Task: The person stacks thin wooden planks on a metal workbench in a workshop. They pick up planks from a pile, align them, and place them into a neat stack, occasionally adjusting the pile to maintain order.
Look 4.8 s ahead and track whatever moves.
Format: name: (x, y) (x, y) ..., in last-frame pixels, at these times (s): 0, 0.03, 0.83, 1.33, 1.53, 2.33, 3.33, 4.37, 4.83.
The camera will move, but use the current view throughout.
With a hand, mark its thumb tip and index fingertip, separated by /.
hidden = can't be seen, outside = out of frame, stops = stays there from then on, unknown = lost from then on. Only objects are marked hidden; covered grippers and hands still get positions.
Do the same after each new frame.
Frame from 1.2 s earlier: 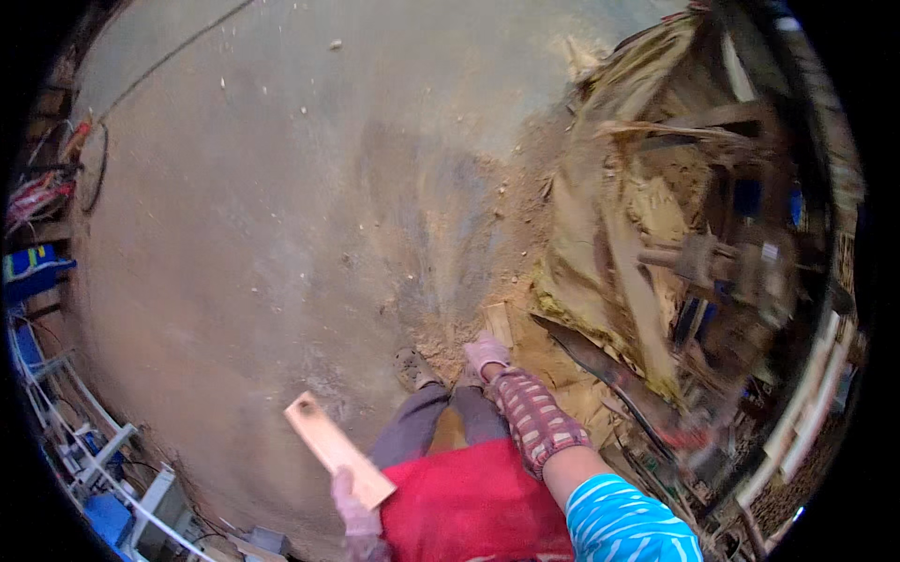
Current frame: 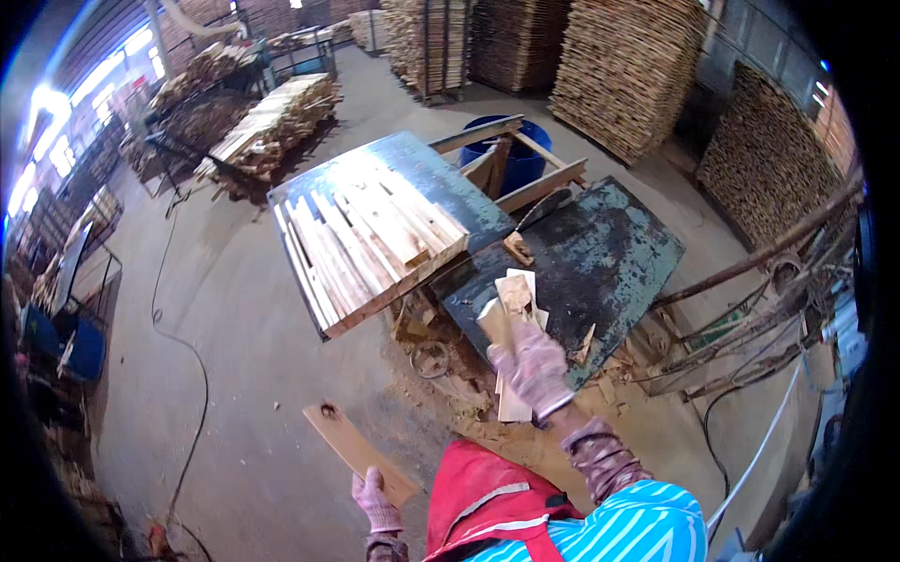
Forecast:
wooden plank with a dark knot: (360, 454) (357, 441) (400, 234) (468, 204) (479, 221) (478, 244) (471, 240) (465, 233) (472, 236)
bunch of flat wooden offcuts: (512, 341) (518, 339) (512, 335) (501, 330) (494, 323) (368, 225) (374, 220) stops
small rough wood chunk: (519, 249) (519, 249) (519, 249) (519, 249) (519, 249) (519, 249) (570, 272) hidden hidden
left hand: (380, 474)/(377, 465) (374, 463)/(371, 453) (383, 255)/(388, 252) (443, 204)/(447, 202) (461, 211)/(470, 213) (455, 227)/(467, 229) (446, 222)/(458, 224) (444, 216)/(452, 214) (451, 211)/(460, 214)
right hand: (482, 373)/(500, 340) (500, 358)/(524, 328) (501, 350)/(549, 325) (480, 354)/(540, 342) (474, 349)/(535, 342) (378, 230)/(390, 250) (565, 284)/(570, 283) (547, 445)/(549, 439) (542, 449)/(539, 444)

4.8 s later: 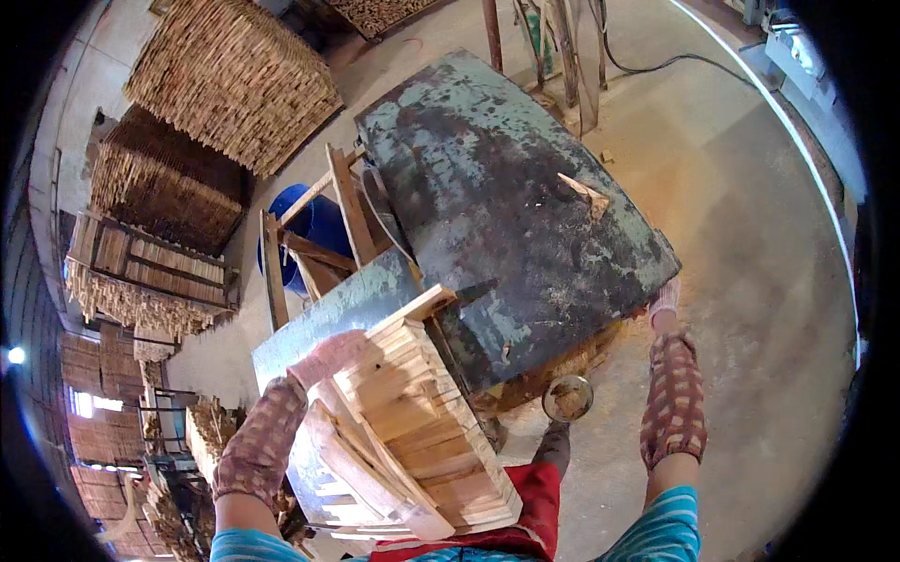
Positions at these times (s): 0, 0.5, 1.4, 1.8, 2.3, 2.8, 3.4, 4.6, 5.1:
wooden plank with a dark knot: (394, 323) (398, 263) (374, 261) (369, 299) (354, 329) (385, 338) (389, 327) (274, 363) (263, 377)
bunch of flat wooden offcuts: (368, 466) (368, 466) (368, 466) (368, 466) (368, 466) (368, 466) (386, 458) (317, 391) (301, 391)
stack of thin wooden planks: (411, 436) (406, 385) (399, 366) (403, 413) (403, 413) (422, 442) (443, 438) (362, 395) (343, 398)
sliding metal saw table: (354, 386) (357, 344) (346, 336) (358, 403) stops
left hand: (359, 346)/(364, 334) (366, 284)/(377, 281) (356, 284)/(367, 275) (351, 306)/(358, 300) (335, 341)/(339, 329) (384, 367)/(381, 340) (388, 349)/(391, 317) (273, 358)/(286, 345) (257, 370)/(274, 362)
right hand: (658, 265)/(650, 267) (491, 497)/(486, 496) (699, 314)/(695, 315) (672, 265)/(668, 271) (664, 267)/(659, 272) (652, 455)/(644, 438) (520, 509)/(522, 505) (426, 373)/(435, 351) (398, 364)/(407, 344)

